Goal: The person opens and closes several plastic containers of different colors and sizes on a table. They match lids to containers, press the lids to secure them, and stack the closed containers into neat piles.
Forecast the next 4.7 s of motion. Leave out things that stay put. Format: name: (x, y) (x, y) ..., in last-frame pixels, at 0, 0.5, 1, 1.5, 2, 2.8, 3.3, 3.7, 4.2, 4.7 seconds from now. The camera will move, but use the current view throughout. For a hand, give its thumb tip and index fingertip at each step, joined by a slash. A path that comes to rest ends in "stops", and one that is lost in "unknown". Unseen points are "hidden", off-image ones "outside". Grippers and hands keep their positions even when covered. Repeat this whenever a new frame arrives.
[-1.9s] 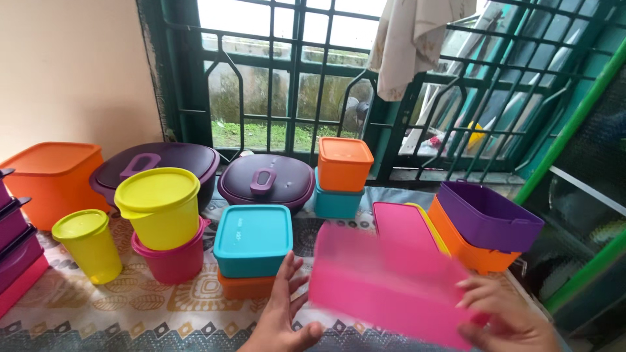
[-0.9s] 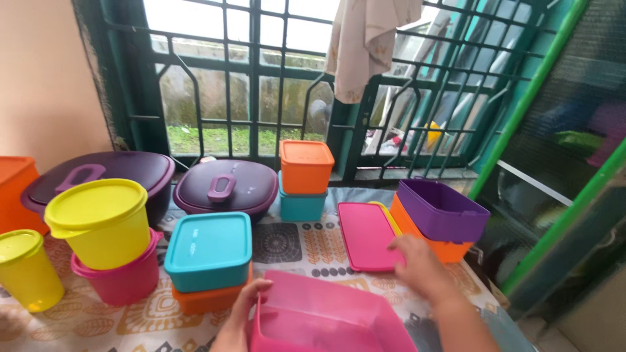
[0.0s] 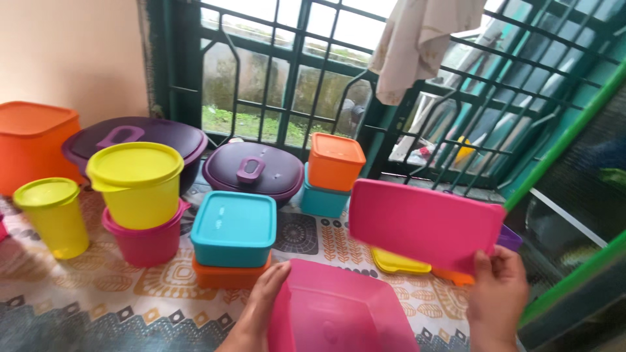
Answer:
pink rectangular container: (337, 313) (316, 317) (293, 331) (297, 329) (320, 329) (355, 320) (342, 316) (339, 319) (338, 329) (325, 327)
pink rectangular lid: (425, 227) (383, 286) (352, 296) (343, 301) (336, 299) (358, 278) (350, 280) (348, 283) (346, 299) (332, 294)
left hand: (300, 344)/(285, 268) (298, 333)/(277, 270) (304, 350)/(271, 265) outside/(293, 277) outside/(285, 277) (273, 329)/(266, 265) (255, 296)/(277, 281) (258, 286)/(286, 281) (290, 310)/(283, 285) (288, 311)/(274, 280)
right hand: (478, 252)/(480, 248) (426, 264)/(414, 262) (409, 275)/(400, 273) (403, 283)/(397, 289) (393, 285)/(390, 296) (471, 275)/(426, 281) (446, 308)/(425, 279) (438, 311)/(428, 293) (389, 330)/(396, 291) (359, 325)/(358, 293)

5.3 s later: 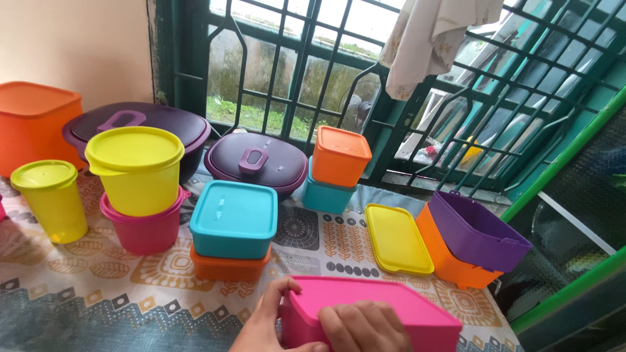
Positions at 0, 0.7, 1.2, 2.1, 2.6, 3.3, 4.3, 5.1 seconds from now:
pink rectangular container: (362, 330) (378, 310) (366, 313) (342, 317) (336, 329) (331, 330) (351, 296) (311, 277)
pink rectangular lid: (370, 301) (375, 264) (366, 279) (339, 274) (339, 302) (339, 308) (347, 261) (329, 243)
left hand: (317, 340)/(295, 280) (302, 329)/(294, 268) (296, 321)/(298, 276) (304, 338)/(290, 274) (298, 327)/(303, 294) (296, 328)/(306, 298) (304, 344)/(308, 279) (297, 347)/(307, 288)
right hand: (323, 330)/(329, 308) (456, 289)/(460, 243) (425, 302)/(446, 246) (383, 331)/(392, 271) (358, 325)/(360, 288) (353, 328)/(362, 306) (302, 317)/(312, 282) (331, 288)/(316, 244)

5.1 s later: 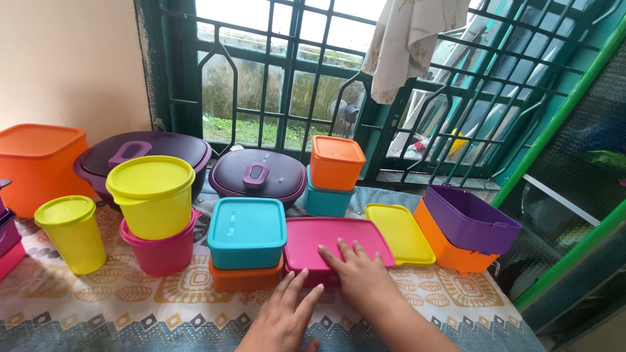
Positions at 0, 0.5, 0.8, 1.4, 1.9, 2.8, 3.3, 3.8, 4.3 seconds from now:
pink rectangular container: (323, 274) (321, 259) (336, 261) stops
purple rectangular container: (469, 219) (469, 219) (469, 219) (489, 191) (421, 290) (360, 335) (368, 326) stops
left hand: (316, 343)/(318, 287) (309, 322)/(322, 290) (310, 317)/(321, 294) (306, 316)/(319, 295) (324, 331)/(308, 272) (309, 341)/(313, 331) stops
right hand: (341, 284)/(322, 245) (332, 262)/(327, 229) (438, 223)/(453, 205) (487, 229)/(495, 220) outside/(505, 341) outside/(437, 326) (451, 248)/(455, 234) (389, 264)/(391, 260) (390, 258)/(394, 251)

